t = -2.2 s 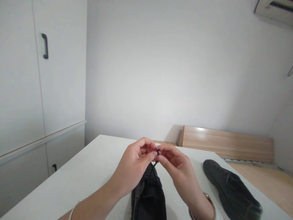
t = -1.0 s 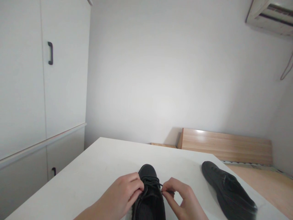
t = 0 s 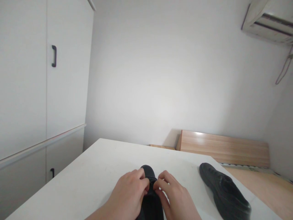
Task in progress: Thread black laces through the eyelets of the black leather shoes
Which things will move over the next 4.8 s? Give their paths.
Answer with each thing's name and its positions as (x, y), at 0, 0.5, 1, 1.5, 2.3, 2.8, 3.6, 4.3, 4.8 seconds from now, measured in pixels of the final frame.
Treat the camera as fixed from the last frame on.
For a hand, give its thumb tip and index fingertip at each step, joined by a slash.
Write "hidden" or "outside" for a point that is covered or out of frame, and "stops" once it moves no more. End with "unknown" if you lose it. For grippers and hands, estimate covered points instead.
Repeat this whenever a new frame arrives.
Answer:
black shoelace: (152, 183) (153, 176) (156, 177) (152, 190) (153, 183) (154, 183) (154, 189) (153, 187) (151, 186)
left hand: (142, 185)/(147, 192) (155, 166)/(155, 169) (158, 185)/(157, 189) (155, 189)/(160, 194) (149, 188)/(153, 196) (153, 191)/(153, 184) (152, 192)/(150, 191) (144, 187)/(149, 195) (145, 188)/(146, 199)
right hand: (161, 187)/(154, 191) (155, 168)/(156, 174) (155, 166)/(155, 169) (159, 171)/(152, 179) (156, 180)/(159, 185) (158, 188)/(159, 191) (159, 194)/(160, 198) (150, 184)/(148, 190) (158, 191)/(157, 189)

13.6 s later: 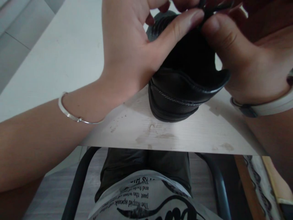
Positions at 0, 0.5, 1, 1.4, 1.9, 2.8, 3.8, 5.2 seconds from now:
black shoelace: (208, 11) (207, 12) (210, 3) outside (195, 23) (196, 4) outside hidden

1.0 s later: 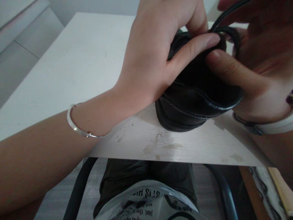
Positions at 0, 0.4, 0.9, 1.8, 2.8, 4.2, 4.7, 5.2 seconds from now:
black shoelace: (222, 29) (230, 21) (205, 43) (207, 28) (205, 23) outside (199, 27) (195, 32)
right hand: (209, 50)/(193, 28) (233, 28)/(222, 28) outside/(235, 34) outside/(234, 25) outside/(239, 24) unknown

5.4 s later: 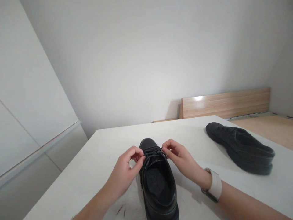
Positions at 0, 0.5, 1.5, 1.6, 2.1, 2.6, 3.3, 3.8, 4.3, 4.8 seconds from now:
left hand: (143, 155)/(143, 159) (145, 155)/(142, 149) (139, 150)/(137, 156) (139, 151)/(139, 161) (146, 154)/(144, 155) (143, 152)/(143, 156) (144, 152)/(142, 156) (131, 144)/(132, 148) (145, 155)/(141, 165) (131, 144)/(132, 153)
right hand: (162, 147)/(163, 151) (163, 146)/(165, 145) (176, 135)/(172, 138) (177, 134)/(169, 138) (159, 149)/(158, 151) (160, 149)/(161, 152) (163, 146)/(163, 150) (168, 140)/(170, 140) (164, 150)/(164, 151) (176, 133)/(177, 133)

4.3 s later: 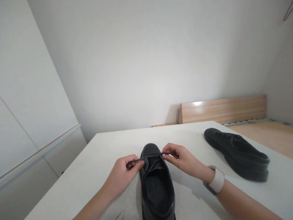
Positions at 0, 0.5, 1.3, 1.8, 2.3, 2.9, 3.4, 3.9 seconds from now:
black shoelace: (152, 156) (153, 154) (157, 155) (152, 155) (154, 149) (150, 147) (157, 151) (115, 164)
left hand: (145, 160)/(140, 171) (131, 149)/(132, 158) (144, 156)/(146, 156) (145, 156)/(145, 158) (136, 154)/(137, 150) (128, 151)/(126, 160) (121, 145)/(123, 156) (116, 139)/(125, 140)
right hand: (163, 156)/(163, 156) (174, 139)/(175, 139) (188, 133)/(170, 153) (159, 152)/(158, 155) (175, 141)/(175, 144) (170, 149)/(173, 153) (203, 127)/(199, 132) (129, 158)/(121, 153)

